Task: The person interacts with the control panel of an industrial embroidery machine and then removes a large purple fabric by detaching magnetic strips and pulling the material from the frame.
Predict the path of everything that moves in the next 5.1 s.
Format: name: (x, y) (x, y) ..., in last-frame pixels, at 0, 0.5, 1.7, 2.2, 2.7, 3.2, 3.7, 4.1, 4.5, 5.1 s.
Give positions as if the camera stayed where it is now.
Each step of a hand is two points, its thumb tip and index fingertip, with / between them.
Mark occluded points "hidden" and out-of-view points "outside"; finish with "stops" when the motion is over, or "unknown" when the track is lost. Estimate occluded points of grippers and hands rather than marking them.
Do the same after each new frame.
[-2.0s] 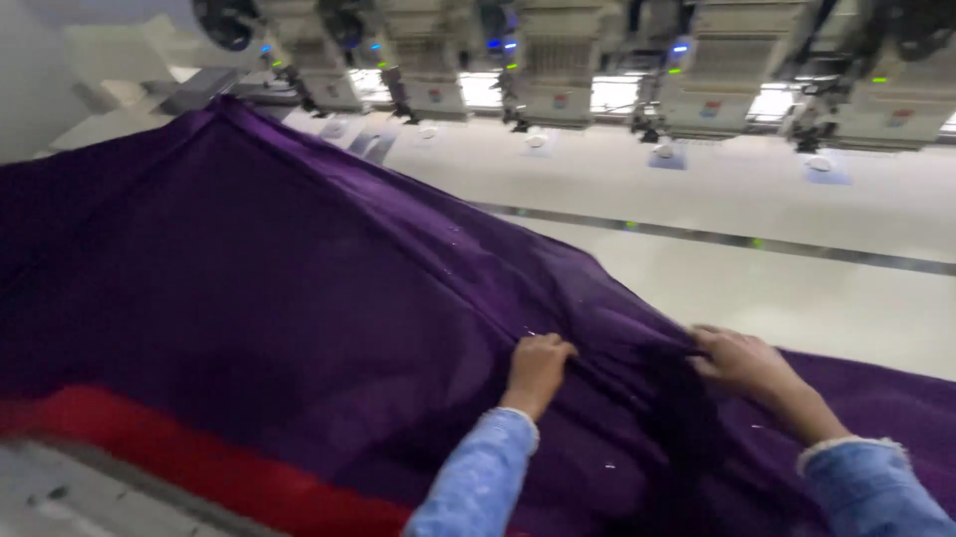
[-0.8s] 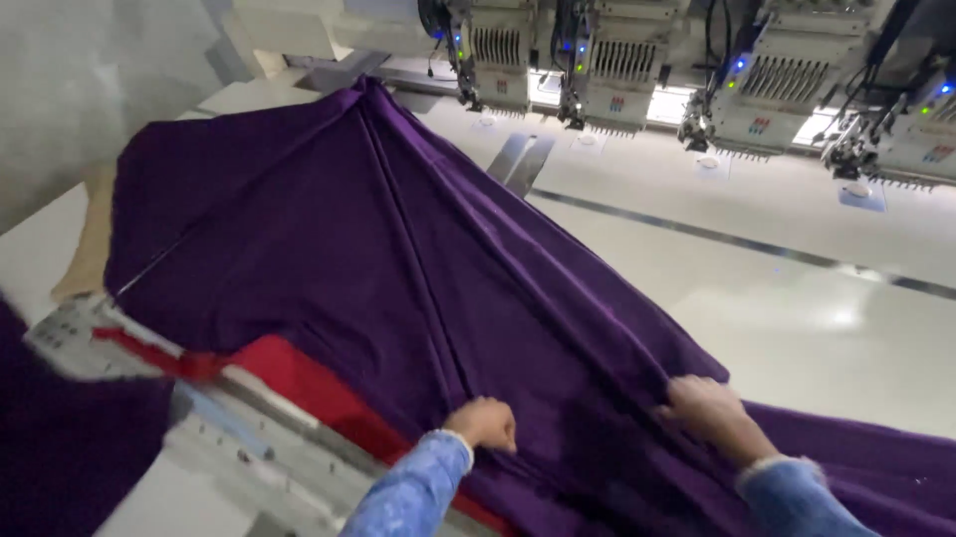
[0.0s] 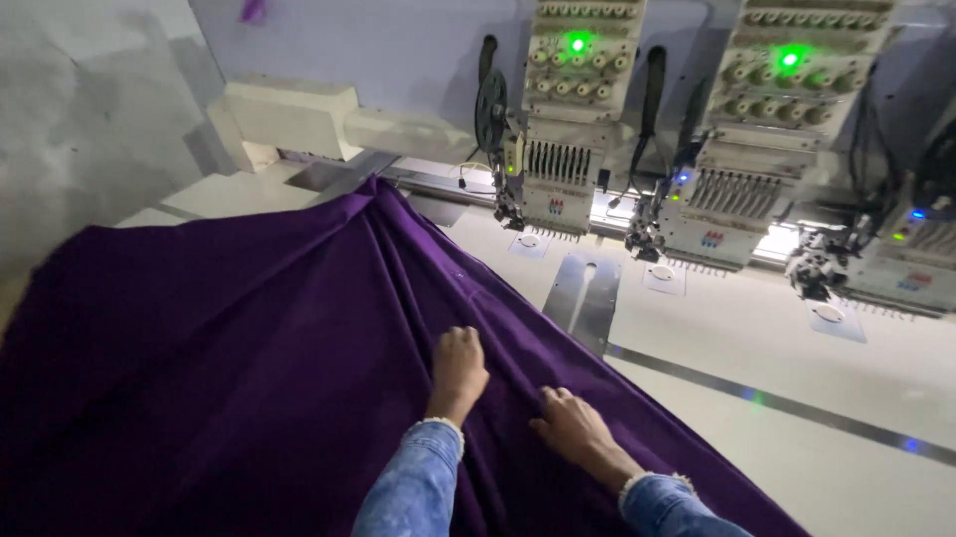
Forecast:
large purple fabric with red and tan edging: (344, 380) (336, 384) (269, 399) (261, 399) (258, 405) (289, 419) (363, 412) (382, 405) (395, 400) (418, 383)
left hand: (474, 361)/(475, 343) (483, 363)/(490, 356) (468, 366)/(464, 333) (438, 346)/(438, 346) (463, 398)/(474, 395) (497, 473)/(508, 461) outside outside outside outside
right hand: (537, 427)/(543, 399) (496, 312)/(494, 315) (444, 435)/(429, 430) (444, 478)/(427, 472) (489, 408)/(480, 402) (506, 444)/(503, 424) (522, 412)/(531, 411) (575, 478)/(578, 482) outside outside

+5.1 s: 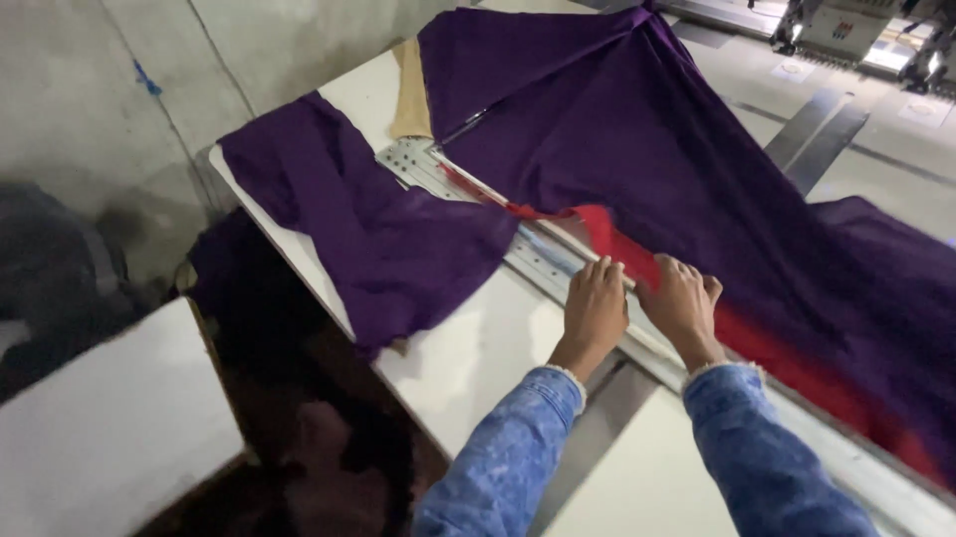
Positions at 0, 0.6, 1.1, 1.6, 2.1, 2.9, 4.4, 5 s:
silver clamping strip: (472, 180) (472, 180) (479, 194) (473, 189) (471, 180) (460, 201) (425, 174) (425, 174)
left hand: (618, 294)/(618, 267) (466, 249)/(471, 240) (478, 196)/(480, 193) (475, 201)/(485, 200) (485, 197)/(485, 201) (375, 164)/(377, 164) (393, 150)/(404, 146) (436, 137)/(458, 128)
right hand: (638, 280)/(657, 259) (550, 248)/(550, 247) (494, 207)/(495, 210) (494, 232)/(496, 215) (498, 216)/(492, 207) (473, 228)/(486, 221) (393, 198)/(399, 207) (444, 134)/(464, 139)

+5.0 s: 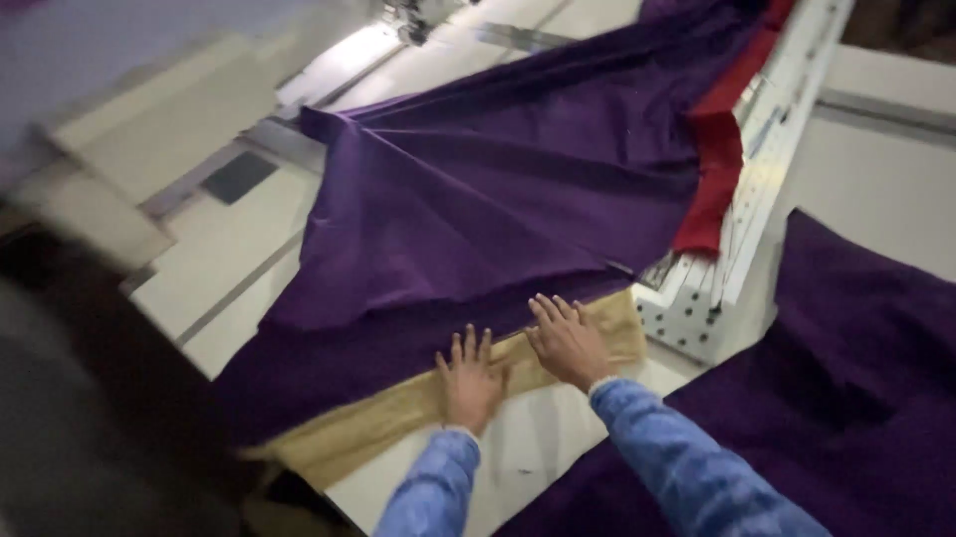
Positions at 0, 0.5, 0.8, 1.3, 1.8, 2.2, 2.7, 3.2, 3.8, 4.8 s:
large purple fabric with red and tan edging: (493, 224) (501, 230) (495, 223) (478, 195) (485, 185) stops
bunch of black magnetic strips: (590, 254) (576, 254) (568, 254) (557, 255) (555, 255) (548, 250) (464, 206) (442, 201) (445, 177) (437, 186)
left hand: (506, 363)/(485, 330) (534, 386)/(521, 340) (520, 373)/(517, 348) (537, 345)/(547, 355) (555, 260)/(554, 261) (508, 252)/(504, 228) (450, 294)/(436, 265) (447, 213)/(451, 204) (368, 214)/(356, 187) (360, 171)/(364, 167)
right hand: (530, 329)/(531, 302) (545, 345)/(557, 316) (531, 341)/(547, 318) (578, 261)/(577, 260) (569, 268)/(569, 268) (578, 279)/(581, 272) (479, 218)/(479, 210) (464, 217)/(465, 213) (456, 190)/(460, 184) (375, 176)/(378, 175)

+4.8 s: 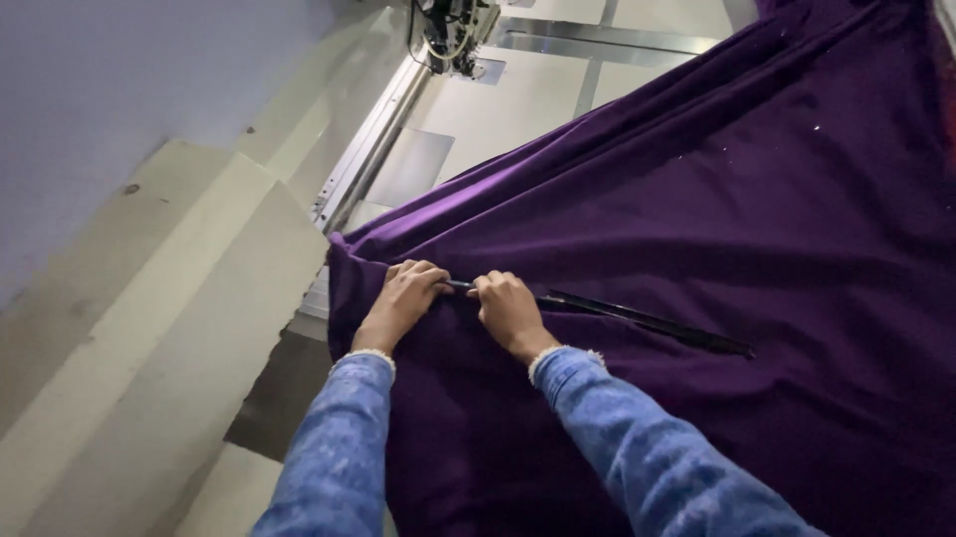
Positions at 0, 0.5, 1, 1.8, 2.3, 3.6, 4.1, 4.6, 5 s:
large purple fabric with red and tan edging: (672, 283) (672, 283) (672, 283) (719, 350) (771, 333) (789, 325) (801, 337) (797, 334) (808, 337)
bunch of black magnetic strips: (627, 316) (623, 317) (666, 320) outside outside outside outside stops
left hand: (448, 291)/(447, 281) (451, 297)/(445, 269) (455, 346)/(414, 319) (577, 458)/(548, 437) outside (856, 456)/(840, 434) outside (818, 418)/(744, 383) outside
right hand: (475, 295)/(476, 291) (503, 301)/(490, 287) (669, 330)/(651, 309) outside outside outside outside outside (929, 400)/(913, 406)

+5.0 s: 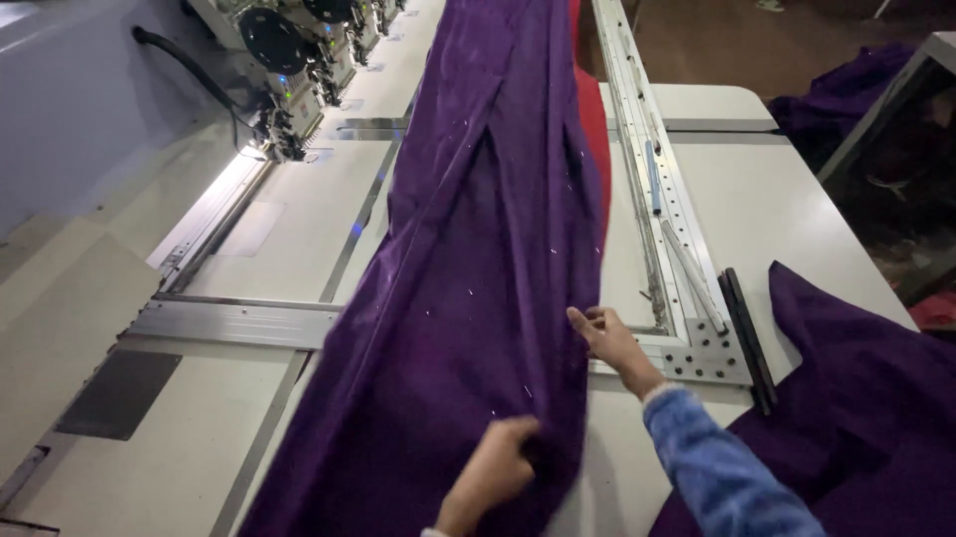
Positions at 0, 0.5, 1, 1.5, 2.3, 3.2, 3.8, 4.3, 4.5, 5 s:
large purple fabric with red and tan edging: (471, 283) (467, 257) (467, 247) (442, 254) (475, 252) (435, 244) (443, 252) (427, 242) (429, 245) (441, 251)
left hand: (518, 456)/(537, 447) (540, 289)/(502, 283) (552, 434)/(573, 428) (519, 315)/(507, 310) (542, 470)/(552, 472) (494, 421)/(498, 416) (535, 378)/(520, 380) (502, 343)/(497, 323) (486, 385)/(496, 373) (548, 477)/(566, 471)
right hand: (568, 315)/(584, 327) (539, 447)/(528, 443) (566, 289)/(590, 280) (522, 408)/(523, 403) (542, 389)/(548, 361) (562, 311)/(567, 320) (537, 384)/(535, 372) unknown

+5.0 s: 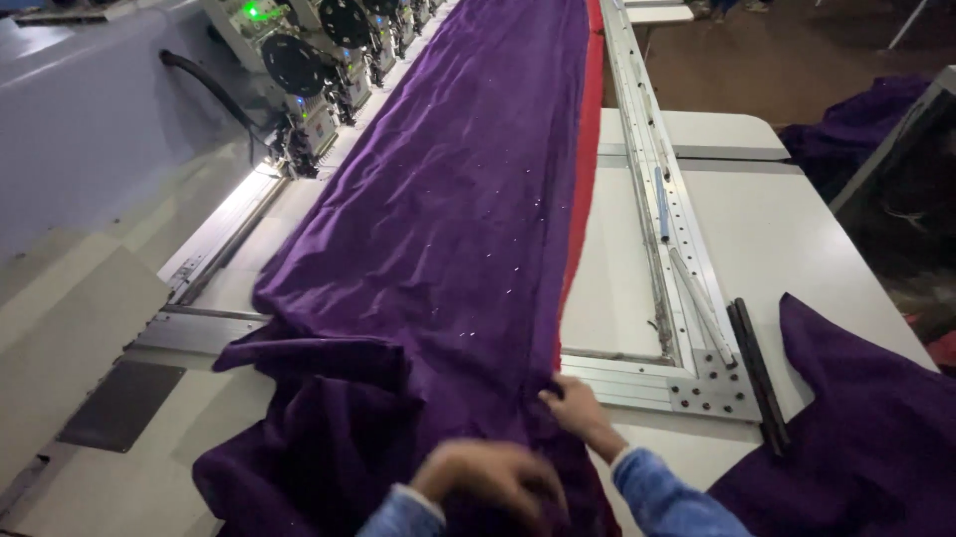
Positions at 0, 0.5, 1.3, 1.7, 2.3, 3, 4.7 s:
large purple fabric with red and tan edging: (441, 276) (414, 276) (424, 283) (400, 279) (451, 286) (421, 260) (439, 276)
left hand: (539, 512)/(559, 506) (500, 377)/(499, 353) (535, 428)/(534, 433) (494, 379)/(495, 372) unknown
right hand: (537, 398)/(544, 388) (487, 527)/(485, 522) (536, 412)/(528, 388) (525, 489)/(513, 489) (533, 382)/(525, 358) (538, 428)/(533, 432) (538, 375)/(542, 334)

